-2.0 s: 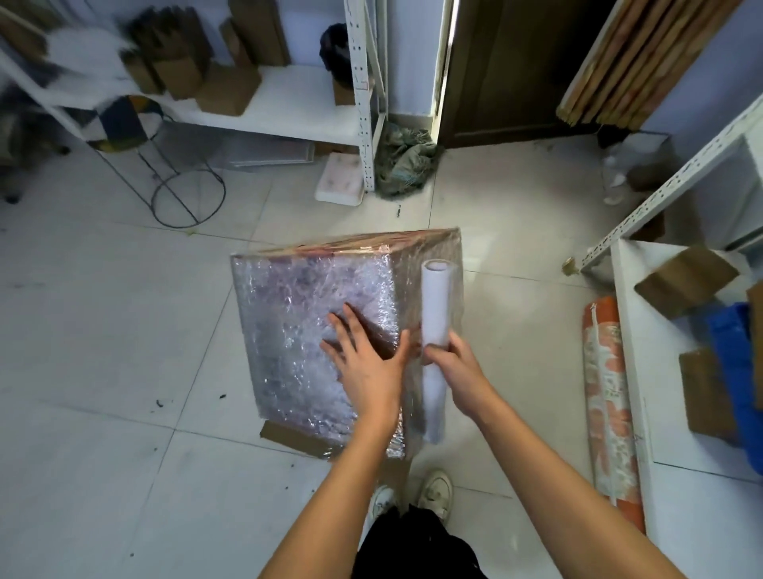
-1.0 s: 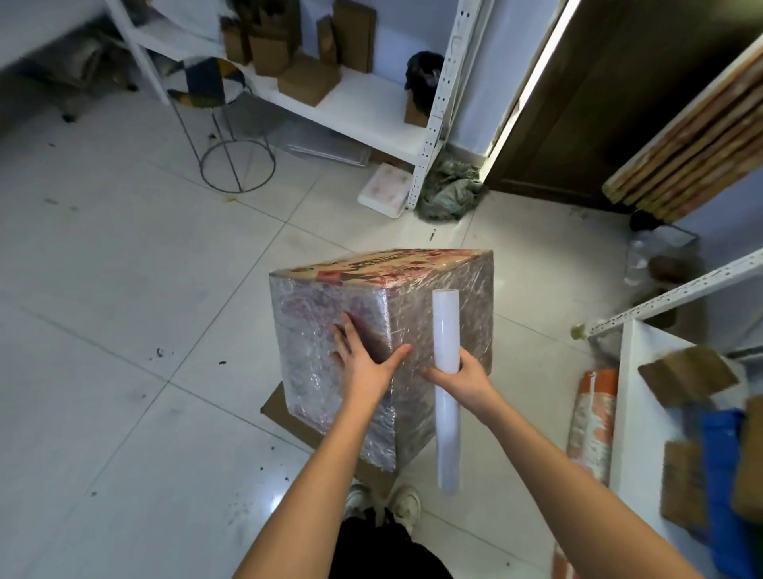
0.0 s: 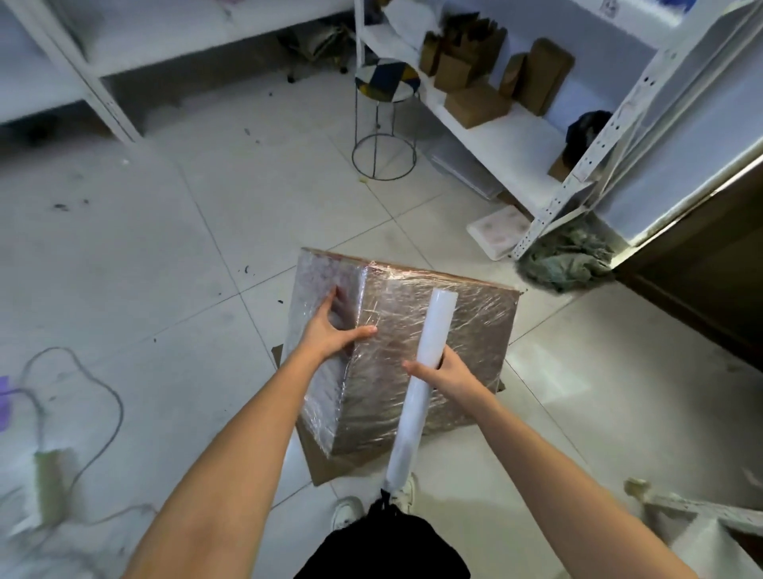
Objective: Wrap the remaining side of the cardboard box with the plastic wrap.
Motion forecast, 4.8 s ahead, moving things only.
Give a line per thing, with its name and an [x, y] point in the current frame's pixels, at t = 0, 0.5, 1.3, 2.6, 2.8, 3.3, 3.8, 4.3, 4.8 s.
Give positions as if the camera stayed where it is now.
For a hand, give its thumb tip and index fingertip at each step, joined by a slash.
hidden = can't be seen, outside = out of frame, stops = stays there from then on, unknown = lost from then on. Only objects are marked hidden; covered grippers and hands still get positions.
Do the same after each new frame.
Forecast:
large plastic-wrapped cardboard box: [396, 352] [385, 344] [371, 343] [377, 343] [376, 338] [376, 342] [378, 346] [375, 347] [372, 342]
roll of plastic wrap: [421, 388] [416, 370] [415, 356] [398, 366] [394, 372] [396, 370] [394, 372] [392, 368] [388, 368]
left hand: [383, 329]/[334, 284] [357, 327]/[316, 286] [341, 324]/[305, 288] [327, 308]/[329, 286] [327, 304]/[328, 297] [327, 315]/[333, 294] [325, 318]/[330, 305] [324, 304]/[317, 306] [327, 320]/[321, 315]
right hand: [399, 364]/[412, 348] [400, 364]/[414, 333] [383, 345]/[410, 323] [372, 358]/[387, 349] [368, 365]/[383, 357] [367, 359]/[383, 354] [365, 360]/[380, 354] [362, 353]/[380, 349] [361, 360]/[380, 350]

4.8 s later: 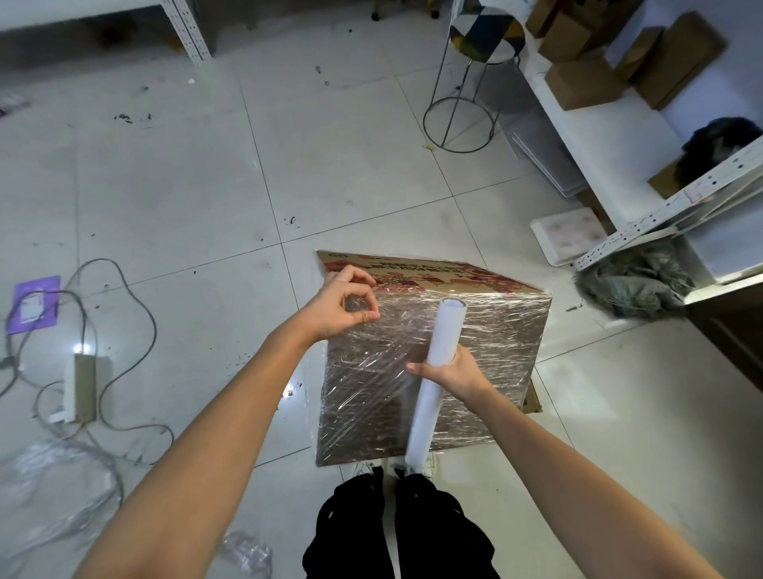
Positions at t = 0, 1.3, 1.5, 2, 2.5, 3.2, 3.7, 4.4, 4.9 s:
large plastic-wrapped cardboard box: [427, 358] [417, 359] [416, 356] [412, 356] [413, 353] [403, 343] [394, 343] stops
roll of plastic wrap: [434, 383] [433, 376] [437, 373] [444, 376] [443, 364] [423, 363] [416, 361] [411, 369] [427, 363]
left hand: [380, 319]/[376, 315] [352, 299]/[348, 287] [378, 308]/[361, 280] [354, 298]/[349, 285] [342, 296]/[334, 296] [342, 291]/[331, 283] [388, 349]/[390, 308] stops
right hand: [406, 368]/[428, 361] [401, 330]/[431, 346] [407, 341]/[422, 353] [434, 345]/[432, 341] [429, 334]/[458, 334] [409, 335]/[445, 311] [405, 333]/[441, 309] [395, 341]/[425, 327] [410, 342]/[427, 330]

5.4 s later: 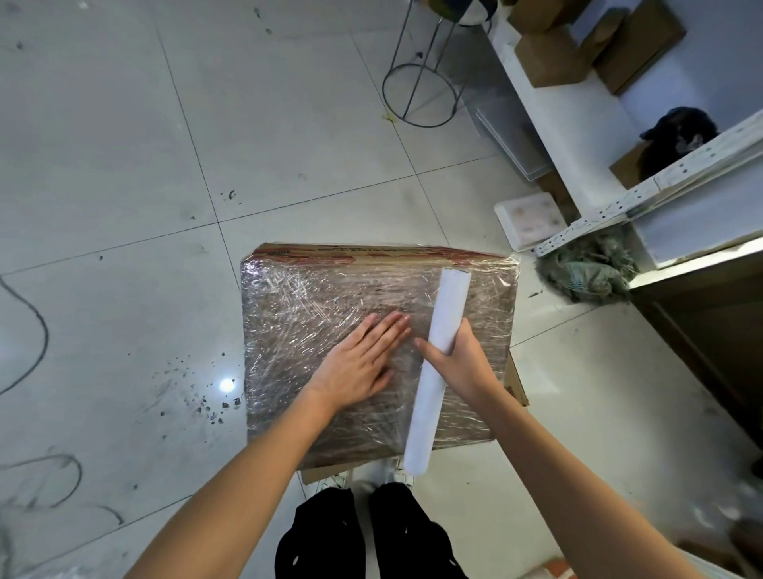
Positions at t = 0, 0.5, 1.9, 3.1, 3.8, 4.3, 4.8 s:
large plastic-wrapped cardboard box: [377, 352] [377, 353] [381, 369] [381, 367] [394, 363] [401, 361] [392, 367]
roll of plastic wrap: [435, 370] [459, 370] [526, 388] [540, 385] [527, 366] [528, 369] [523, 364]
left hand: [397, 364]/[405, 320] [400, 376]/[404, 327] [403, 399]/[411, 356] [402, 394]/[409, 349] [443, 376]/[450, 330] [514, 336]/[526, 290] [522, 340]/[531, 298]
right hand: [413, 339]/[440, 323] [429, 358]/[448, 346] [487, 383]/[521, 373] [542, 358]/[533, 361] [522, 352]/[528, 357] [523, 356]/[525, 347] [520, 351]/[520, 344]

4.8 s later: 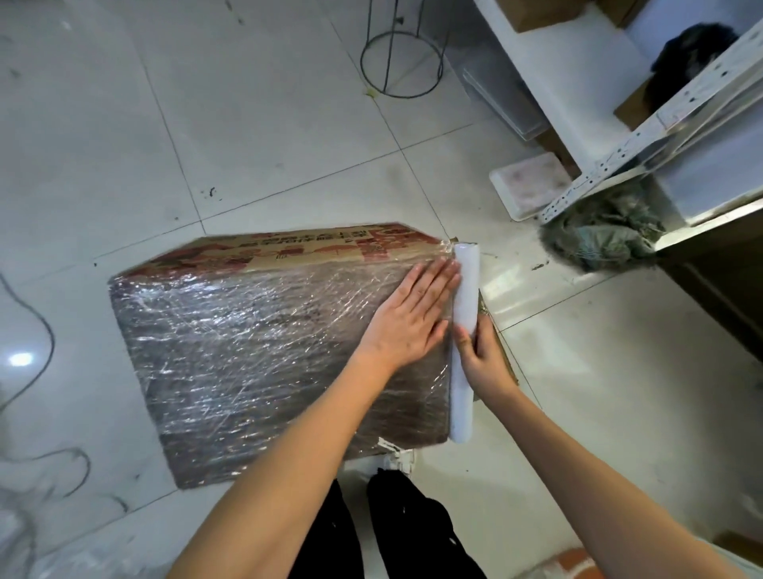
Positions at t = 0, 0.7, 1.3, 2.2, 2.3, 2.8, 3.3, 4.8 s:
large plastic-wrapped cardboard box: [292, 352] [297, 348] [301, 347] [297, 353] [297, 351] [297, 367] [318, 361] [431, 334]
roll of plastic wrap: [463, 341] [463, 333] [465, 339] [464, 344] [463, 346] [463, 353] [463, 350] [521, 313]
left hand: [449, 314]/[452, 265] [412, 405]/[426, 367] [392, 444]/[410, 412] [416, 454]/[449, 423] [410, 446]/[441, 420] [456, 301]/[413, 235] [448, 289]/[413, 249] [445, 226]/[385, 187]
right hand: [456, 327]/[461, 320] [460, 321]/[462, 322] [464, 331]/[465, 348] [459, 327]/[465, 326] [457, 326]/[463, 325] [450, 340]/[461, 337] [452, 341]/[445, 314] [482, 300]/[488, 242]

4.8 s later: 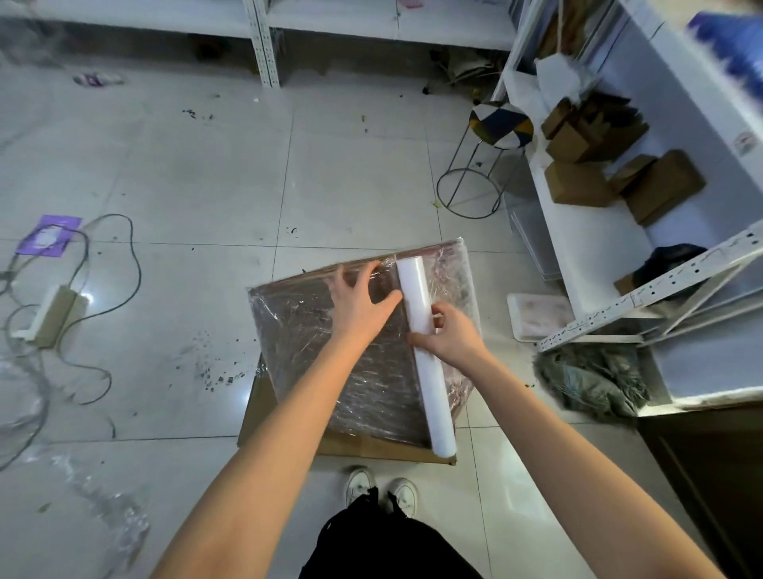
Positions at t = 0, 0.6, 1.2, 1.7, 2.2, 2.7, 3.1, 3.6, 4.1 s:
large plastic-wrapped cardboard box: [372, 344] [377, 342] [416, 338] [416, 341] [409, 343] [397, 347] [388, 354] stops
roll of plastic wrap: [427, 356] [413, 362] [420, 364] [434, 352] [435, 351] [434, 333] [434, 334] [426, 333] [427, 312]
left hand: [398, 290]/[378, 262] [385, 280]/[362, 266] [358, 300]/[354, 282] [361, 300]/[348, 288] [382, 301]/[341, 293] [362, 306]/[327, 298] [347, 319]/[312, 310] [331, 326]/[296, 320] [319, 330]/[286, 325]
right hand: [404, 336]/[425, 312] [384, 335]/[406, 319] [396, 356]/[397, 341] [406, 338]/[407, 319] [413, 342]/[407, 322] [423, 337]/[415, 308] [411, 339]/[406, 305] [409, 329]/[409, 326] [407, 315]/[423, 299]

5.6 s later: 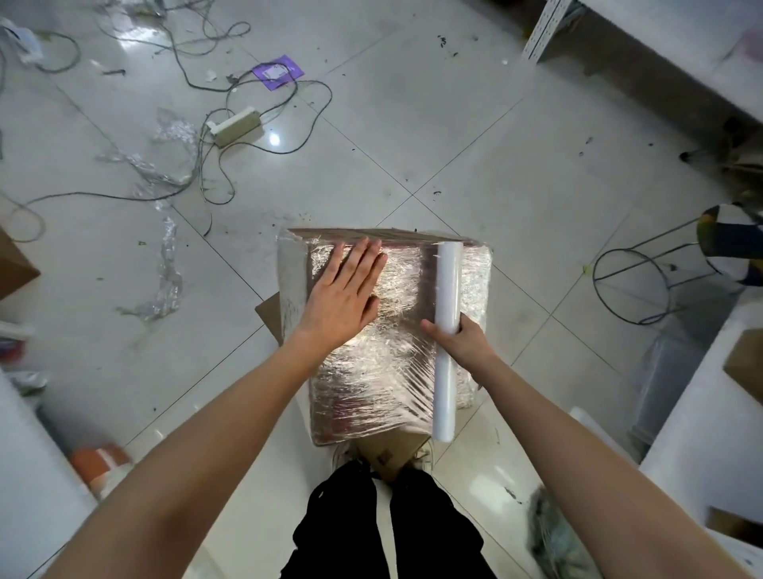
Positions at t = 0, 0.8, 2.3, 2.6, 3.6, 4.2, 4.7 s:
large plastic-wrapped cardboard box: [381, 334] [377, 328] [375, 330] [375, 334] [374, 329] [367, 340] [354, 360]
roll of plastic wrap: [446, 340] [469, 318] [452, 319] [454, 319] [450, 319] [445, 321] [440, 342]
left hand: [380, 292]/[378, 247] [380, 290]/[375, 245] [401, 329]/[404, 288] [409, 347]/[410, 307] [404, 428]/[424, 391] [360, 397]/[367, 360] [363, 280]/[333, 234]
right hand: [420, 324]/[435, 321] [453, 304]/[472, 313] [430, 309]/[456, 309] [429, 307]/[459, 306] [426, 310]/[454, 307] [418, 313]/[446, 308] [416, 338]/[440, 330]

